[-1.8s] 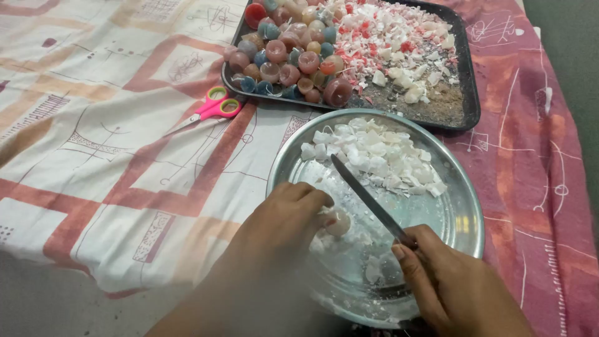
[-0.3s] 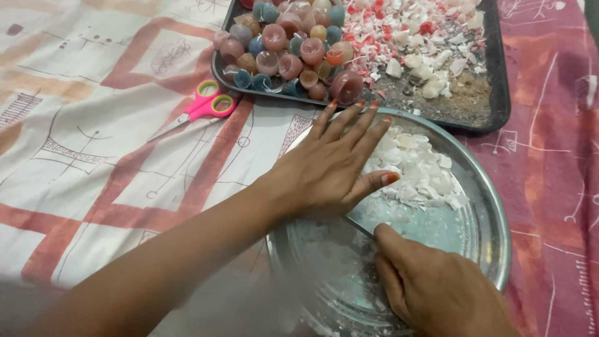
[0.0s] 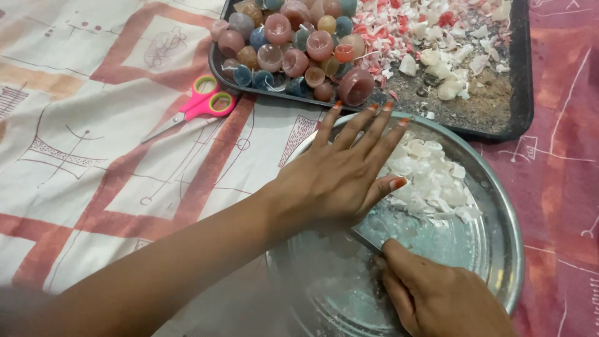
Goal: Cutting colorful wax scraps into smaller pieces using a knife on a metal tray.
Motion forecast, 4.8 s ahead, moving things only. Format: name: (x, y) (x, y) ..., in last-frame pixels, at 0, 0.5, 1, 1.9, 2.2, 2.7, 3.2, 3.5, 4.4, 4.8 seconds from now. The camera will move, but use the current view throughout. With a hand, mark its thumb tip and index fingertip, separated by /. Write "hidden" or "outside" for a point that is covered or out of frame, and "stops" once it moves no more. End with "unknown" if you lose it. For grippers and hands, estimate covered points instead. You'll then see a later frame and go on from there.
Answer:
kitchen knife: (373, 247) (375, 246) (375, 243) (371, 236) (387, 237) (400, 235) (393, 249) (383, 247) (375, 243) (372, 237)
left hand: (398, 182)/(397, 120) (389, 177)/(390, 117) (385, 176)/(385, 117) (386, 176)/(379, 114) (395, 212)/(390, 157) (356, 259)/(331, 245) (365, 269)/(333, 241) (368, 265)/(336, 238) (405, 179)/(375, 114) (397, 173)/(378, 112)
right hand: (383, 275)/(390, 261) (387, 277)/(398, 265) (384, 271)/(398, 263) (404, 265)/(395, 248) (388, 259)/(398, 255) (409, 257)/(409, 222) (398, 268)/(407, 254) (391, 271)/(398, 254) (393, 272)/(402, 254) (388, 266)/(397, 250)

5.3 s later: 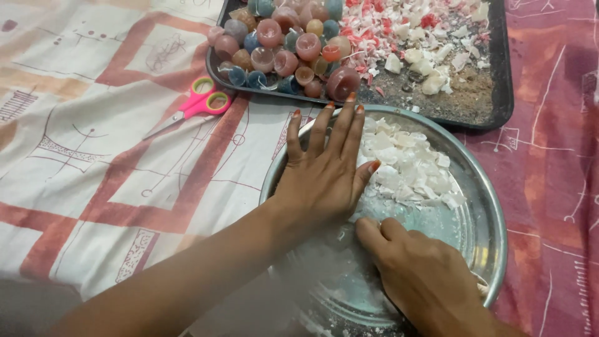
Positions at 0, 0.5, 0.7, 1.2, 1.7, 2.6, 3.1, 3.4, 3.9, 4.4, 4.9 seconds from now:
kitchen knife: (355, 223) (377, 217) (387, 221) (374, 242) (368, 240) (367, 232) (362, 237) (357, 239) (379, 209) (383, 210) (371, 214)
translucent white wax chunk: hidden (331, 225) (332, 241) (344, 245) (340, 249) (340, 249) (340, 249) (340, 249) (342, 237) (329, 213) (341, 212)
left hand: (372, 164)/(355, 111) (340, 213)/(338, 189) (334, 245)/(333, 228) (352, 255)/(326, 247) (363, 230)/(324, 223) (377, 167)/(360, 112) (371, 164)/(358, 109) (377, 165)/(360, 109) (349, 260)/(347, 214) (339, 213)/(319, 207) (328, 221)/(326, 214)
right hand: (384, 251)/(372, 232) (389, 245)/(394, 231) (396, 244)/(408, 240) (385, 266)/(390, 252) (381, 265)/(389, 259) (379, 256)/(391, 249) (384, 259)/(385, 244) (389, 259)/(384, 246) (388, 225)/(398, 223) (394, 229)/(402, 227) (387, 238)/(393, 229)

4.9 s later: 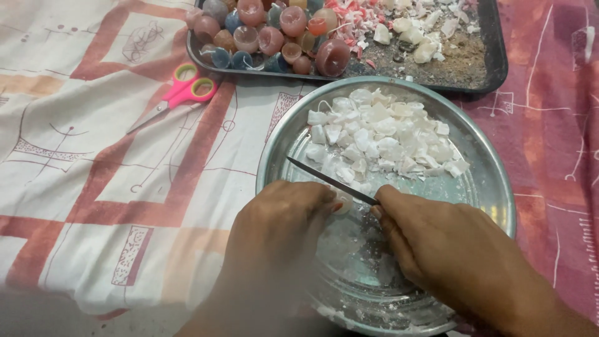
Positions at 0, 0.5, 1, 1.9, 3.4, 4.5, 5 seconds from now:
kitchen knife: (369, 200) (364, 204) (358, 202) (358, 201) (368, 211) (394, 235) (362, 211)
translucent white wax chunk: (339, 201) (339, 210) (339, 210) (339, 210) (333, 210) (337, 214) (337, 214)
left hand: (327, 212)/(324, 205) (392, 126)/(377, 89) (373, 134)/(354, 85) (375, 137)/(360, 81) (353, 218)/(319, 211) (303, 162)/(302, 167) (403, 117)/(385, 77)
right hand: (387, 223)/(392, 214) (387, 231)/(392, 219) (381, 232)/(388, 217) (393, 224)/(379, 204) (381, 231)/(379, 223) (423, 270)/(416, 249) (389, 239)/(381, 218)

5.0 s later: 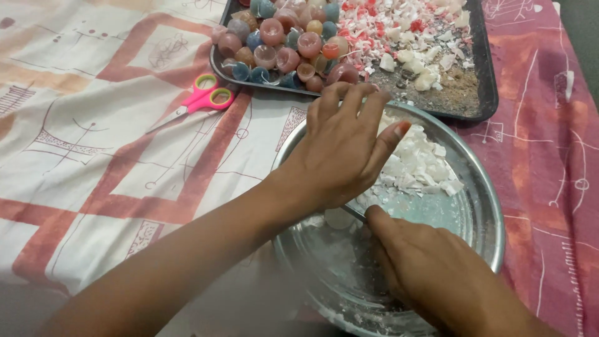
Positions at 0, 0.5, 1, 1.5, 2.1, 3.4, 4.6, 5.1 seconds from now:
kitchen knife: (359, 215) (359, 210) (355, 209) (359, 203) (374, 215) (362, 201) (409, 206) (426, 208)
translucent white wax chunk: (338, 218) hidden hidden hidden (337, 211) hidden (342, 209) (349, 205)
left hand: (399, 128)/(384, 96) (387, 140)/(371, 98) (376, 143)/(369, 95) (380, 136)/(373, 93) (349, 222)/(327, 207) (382, 136)/(374, 84) (353, 223)/(337, 204) (361, 218)/(341, 197)
right hand: (384, 246)/(377, 226) (382, 245)/(374, 222) (379, 246)/(368, 223) (382, 229)/(376, 211) (386, 237)/(386, 225) (381, 233)/(384, 219) (421, 224)/(419, 217) (456, 228)/(425, 201)

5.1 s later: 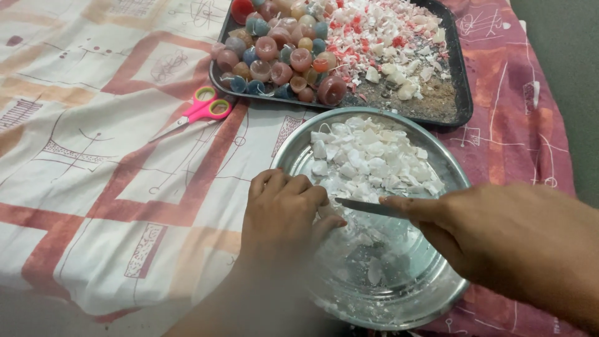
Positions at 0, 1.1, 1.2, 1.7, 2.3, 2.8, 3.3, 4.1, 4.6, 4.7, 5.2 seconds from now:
kitchen knife: (395, 212) (355, 204) (359, 211) (408, 215) (380, 223) (360, 202) (342, 203) (348, 206) stops
translucent white wax chunk: (328, 212) (323, 204) (322, 204) (331, 203) (326, 211) (326, 198) (322, 199) (327, 207) (327, 207) (327, 207) hidden
left hand: (340, 223)/(321, 204) (339, 215)/(315, 176) (339, 221)/(314, 175) (332, 209)/(330, 199) (313, 217)/(320, 196) (333, 204)/(318, 201) (325, 206)/(313, 197) (390, 144)/(373, 135) (385, 156)/(381, 110) (383, 154)/(380, 108) (370, 160)/(369, 118)
right hand: (419, 227)/(394, 206) (406, 249)/(373, 202) (410, 265)/(371, 209) (413, 235)/(409, 212) (384, 239)/(382, 221) (360, 220)/(361, 203) (347, 223)/(354, 209) (353, 226)/(361, 219) (354, 230)/(363, 219) (356, 230)/(363, 218) (351, 231)/(358, 218)

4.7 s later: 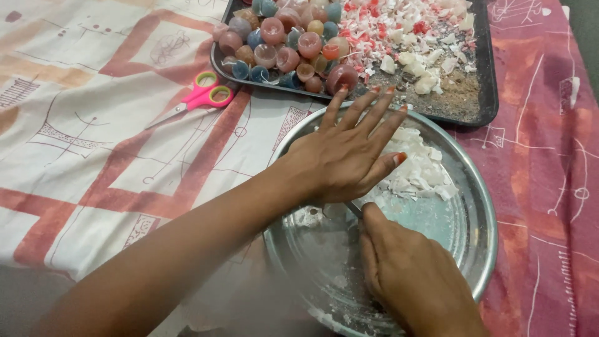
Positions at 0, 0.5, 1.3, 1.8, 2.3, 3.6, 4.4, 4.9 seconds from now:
kitchen knife: (357, 212) (353, 215) (367, 223) (377, 229) (348, 238) (342, 223) (343, 222) (366, 234)
left hand: (398, 158)/(399, 106) (383, 163)/(386, 116) (373, 193)/(365, 146) (329, 237)/(338, 182) (328, 237)/(313, 198) (366, 156)/(363, 113) (351, 227)/(312, 189) (326, 229)/(315, 201)
right hand: (363, 237)/(372, 224) (358, 239)/(367, 224) (367, 260)/(363, 227) (380, 258)/(390, 244) (362, 267)/(364, 245) (363, 255)/(363, 240) (363, 258)/(362, 233) (370, 258)/(379, 245)

